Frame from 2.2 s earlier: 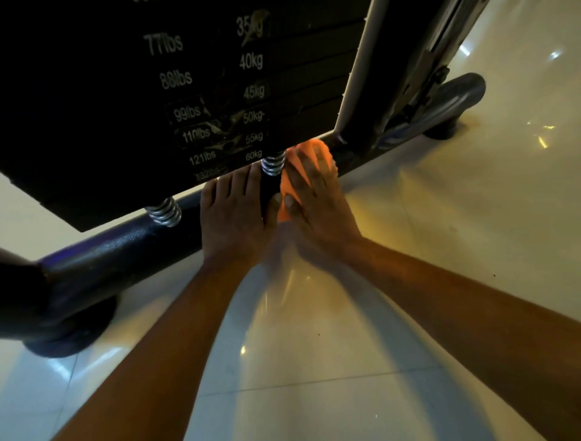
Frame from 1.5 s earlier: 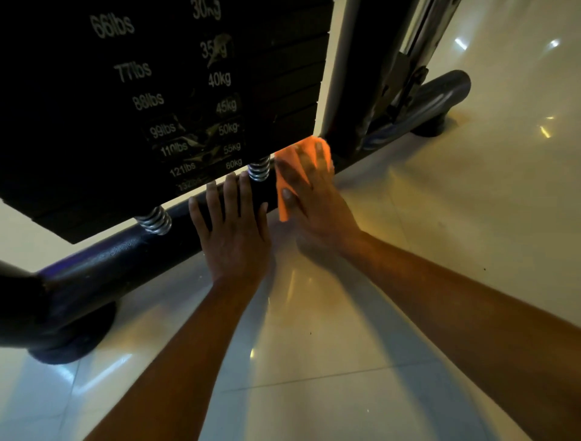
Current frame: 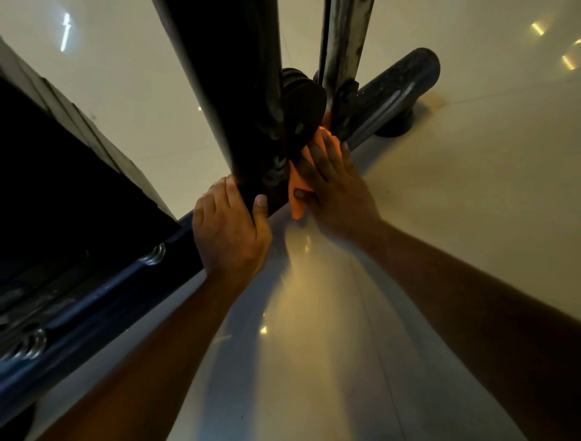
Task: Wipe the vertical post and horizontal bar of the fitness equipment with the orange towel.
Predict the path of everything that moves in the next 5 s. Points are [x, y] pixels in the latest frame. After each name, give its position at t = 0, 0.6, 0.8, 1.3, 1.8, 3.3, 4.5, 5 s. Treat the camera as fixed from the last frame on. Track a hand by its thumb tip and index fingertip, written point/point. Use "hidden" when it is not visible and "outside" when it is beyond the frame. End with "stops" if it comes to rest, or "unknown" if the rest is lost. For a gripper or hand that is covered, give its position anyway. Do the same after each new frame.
orange towel: [313, 167] [315, 168] [314, 178] [382, 187] [372, 116] [378, 108] [430, 64] [413, 80]
left hand: [256, 194]/[228, 181] [266, 198]/[230, 179] [259, 213]/[225, 183] [335, 209]/[319, 175] [336, 139]/[315, 120] [341, 142]/[301, 130] [384, 114]/[364, 82] [382, 113]/[365, 83]
right hand: [300, 187]/[299, 148] [291, 179]/[296, 138] [298, 187]/[295, 153] [374, 191]/[370, 166] [351, 132]/[349, 105] [364, 136]/[356, 100] [422, 69]/[415, 43] [405, 92]/[394, 66]

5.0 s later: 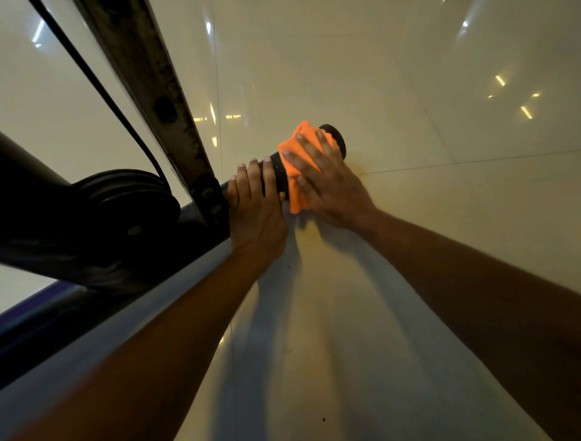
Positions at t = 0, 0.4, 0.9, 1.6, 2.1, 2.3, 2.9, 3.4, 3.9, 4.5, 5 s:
orange towel: [307, 162] [319, 156] [323, 205] hidden hidden hidden hidden hidden hidden hidden hidden
left hand: [277, 191]/[260, 159] [280, 195]/[261, 161] [279, 222]/[276, 192] unknown
right hand: [298, 173]/[290, 145] [304, 161]/[299, 137] [314, 209]/[311, 185] unknown

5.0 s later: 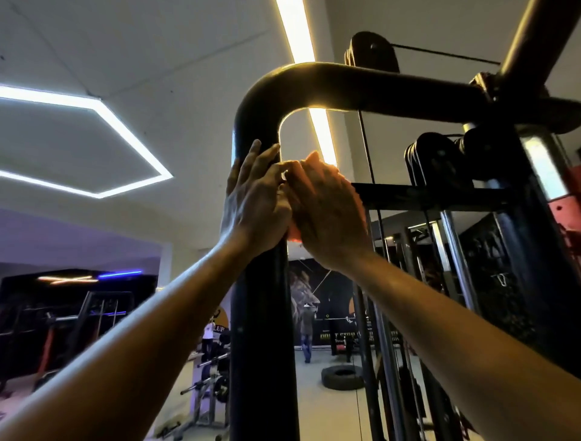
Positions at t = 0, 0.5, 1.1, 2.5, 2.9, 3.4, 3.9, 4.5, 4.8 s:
orange towel: [323, 200] [330, 199] [395, 196] [469, 173] [463, 171] [456, 163] [460, 164] [540, 176] [525, 194]
left hand: [283, 182]/[283, 159] [292, 198]/[294, 178] [349, 200]/[342, 171] [426, 175]/[420, 150] [417, 170]/[415, 144] [417, 170]/[417, 145] [427, 171]/[427, 144] [458, 192]/[453, 167] [482, 196]/[467, 172]
right hand: [286, 204]/[292, 174] [304, 210]/[308, 173] [372, 186]/[375, 160] [448, 172]/[454, 141] [446, 179]/[442, 147] [440, 169]/[433, 139] [444, 169]/[437, 140] [521, 178]/[514, 157] [491, 208]/[489, 171]

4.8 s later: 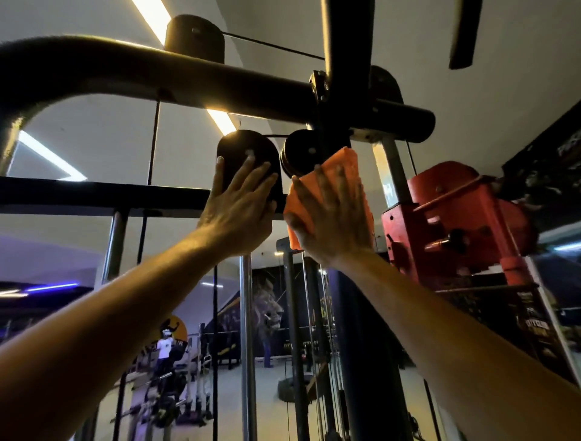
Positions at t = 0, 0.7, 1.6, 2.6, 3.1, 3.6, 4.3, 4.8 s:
orange towel: [330, 200] [340, 203] [339, 180] [347, 222] [357, 277] [367, 340] [365, 324] [363, 310]
left hand: [273, 202]/[274, 175] [300, 189]/[297, 160] [302, 166]/[303, 138] [304, 181]/[308, 152] [311, 241]/[318, 215] [337, 235]/[329, 228] [341, 265]/[325, 239] [338, 274]/[328, 255]
right hand: [289, 215]/[301, 174] [319, 218]/[327, 176] [327, 173]/[335, 146] [340, 214]/[344, 182] [348, 270]/[353, 235] [357, 333]/[364, 293] [357, 316]/[362, 279] [361, 294]/[372, 260]

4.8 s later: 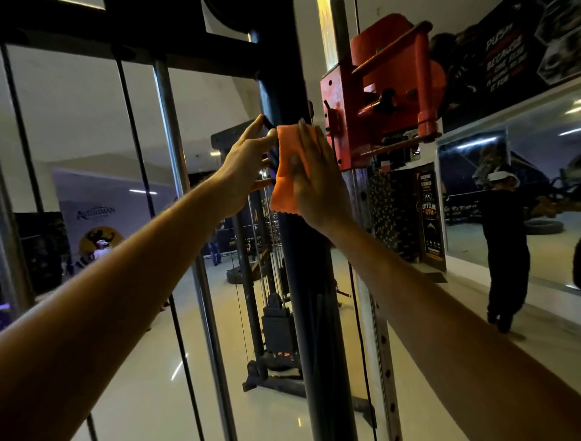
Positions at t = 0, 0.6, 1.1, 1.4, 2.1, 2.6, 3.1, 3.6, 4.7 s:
orange towel: [298, 169] [307, 225] [312, 261] [333, 343] [326, 342] [330, 366] [341, 433] outside outside
left hand: [275, 134]/[265, 119] [282, 163]/[266, 142] [290, 207]/[278, 189] [291, 242]/[278, 225] [296, 289]/[286, 267] [299, 316]/[292, 291] [304, 339]/[294, 313] [309, 371]/[304, 348] [321, 422]/[313, 409]
right hand: [296, 153]/[309, 121] [297, 223]/[306, 190] [297, 266]/[307, 233] [310, 357]/[328, 315] [306, 346]/[322, 311] [314, 369]/[330, 331] [323, 439]/[343, 398] outside outside/[360, 434]

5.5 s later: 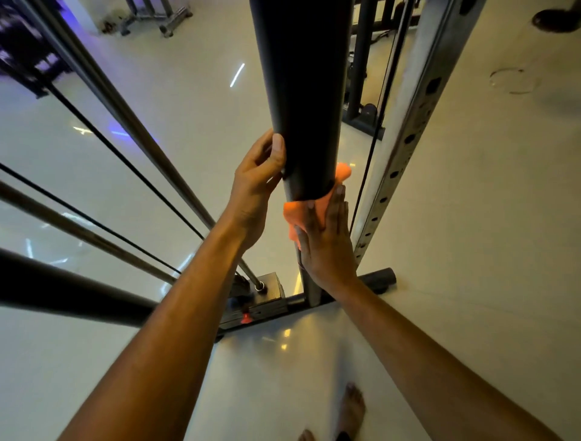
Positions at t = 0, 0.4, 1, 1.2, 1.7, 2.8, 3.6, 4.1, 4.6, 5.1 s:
orange towel: [316, 209] [315, 227] [314, 239] [313, 226] [314, 238] [316, 271] [316, 252] [313, 270] [313, 280] [314, 290]
left hand: [282, 149]/[291, 140] [286, 173]/[295, 162] [287, 192]/[295, 178] [287, 192]/[297, 178] [293, 212]/[303, 201] [282, 238]/[300, 224] [280, 251]/[295, 232] [301, 254]/[297, 233] [299, 265]/[302, 250] [300, 274]/[305, 264]
right hand: [294, 229]/[310, 193] [297, 242]/[316, 210] [300, 250]/[318, 222] [299, 228]/[324, 206] [300, 241]/[322, 221] [301, 274]/[317, 260] [309, 252]/[324, 234] [301, 271]/[322, 257] [302, 281]/[320, 270] [303, 289]/[319, 283]

